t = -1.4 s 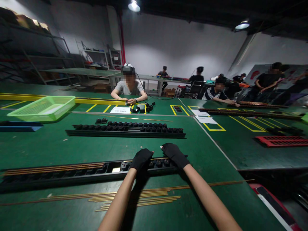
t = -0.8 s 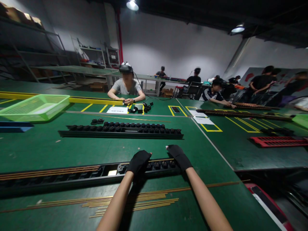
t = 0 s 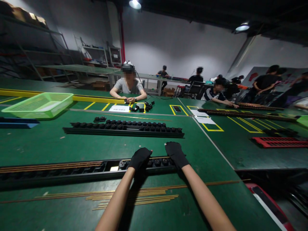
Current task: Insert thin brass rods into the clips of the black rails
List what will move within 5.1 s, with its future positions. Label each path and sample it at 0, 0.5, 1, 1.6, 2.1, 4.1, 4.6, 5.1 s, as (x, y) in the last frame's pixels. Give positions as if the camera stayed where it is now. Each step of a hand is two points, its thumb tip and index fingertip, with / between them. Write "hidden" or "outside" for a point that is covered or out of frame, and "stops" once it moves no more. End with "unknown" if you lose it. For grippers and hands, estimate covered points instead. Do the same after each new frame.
left hand: (148, 156)/(151, 154) (147, 158)/(151, 155) (148, 156)/(150, 154) (147, 157)/(148, 157) (144, 147)/(142, 149) (151, 157)/(153, 155) unknown
right hand: (163, 148)/(165, 143) (158, 151)/(161, 146) (155, 149)/(155, 149) (152, 148)/(152, 150) (152, 150)/(151, 152) (149, 147)/(151, 148) (147, 150)/(150, 147) (152, 148)/(149, 147)

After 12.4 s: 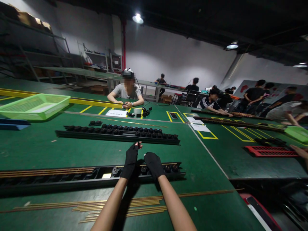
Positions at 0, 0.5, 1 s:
left hand: (136, 145)/(141, 145) (143, 211)/(146, 194) (144, 216)/(146, 197)
right hand: (147, 157)/(145, 159) (146, 154)/(144, 156) (157, 184)/(151, 182)

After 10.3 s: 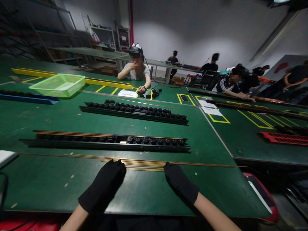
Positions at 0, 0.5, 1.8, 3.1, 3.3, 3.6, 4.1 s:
thin brass rod: hidden (143, 169) (156, 142) (156, 137) (156, 138) (155, 137) (160, 137)
left hand: (118, 177)/(126, 169) (124, 168)/(128, 167) (147, 146)/(150, 138) (149, 145)/(150, 135) (149, 144)/(150, 135) (149, 145)/(149, 134) (122, 187)/(127, 183)
right hand: (171, 174)/(165, 170) (169, 175)/(162, 170) (168, 145)/(165, 144) unknown

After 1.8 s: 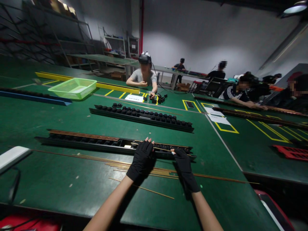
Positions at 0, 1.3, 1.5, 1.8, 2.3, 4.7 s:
thin brass rod: (162, 150) (162, 144) (162, 145) (162, 144) (168, 145) (168, 145)
left hand: (151, 152)/(154, 144) (154, 150)/(155, 140) (154, 150)/(155, 140) (153, 150)/(154, 139) (125, 192)/(129, 188) (164, 141)/(163, 134)

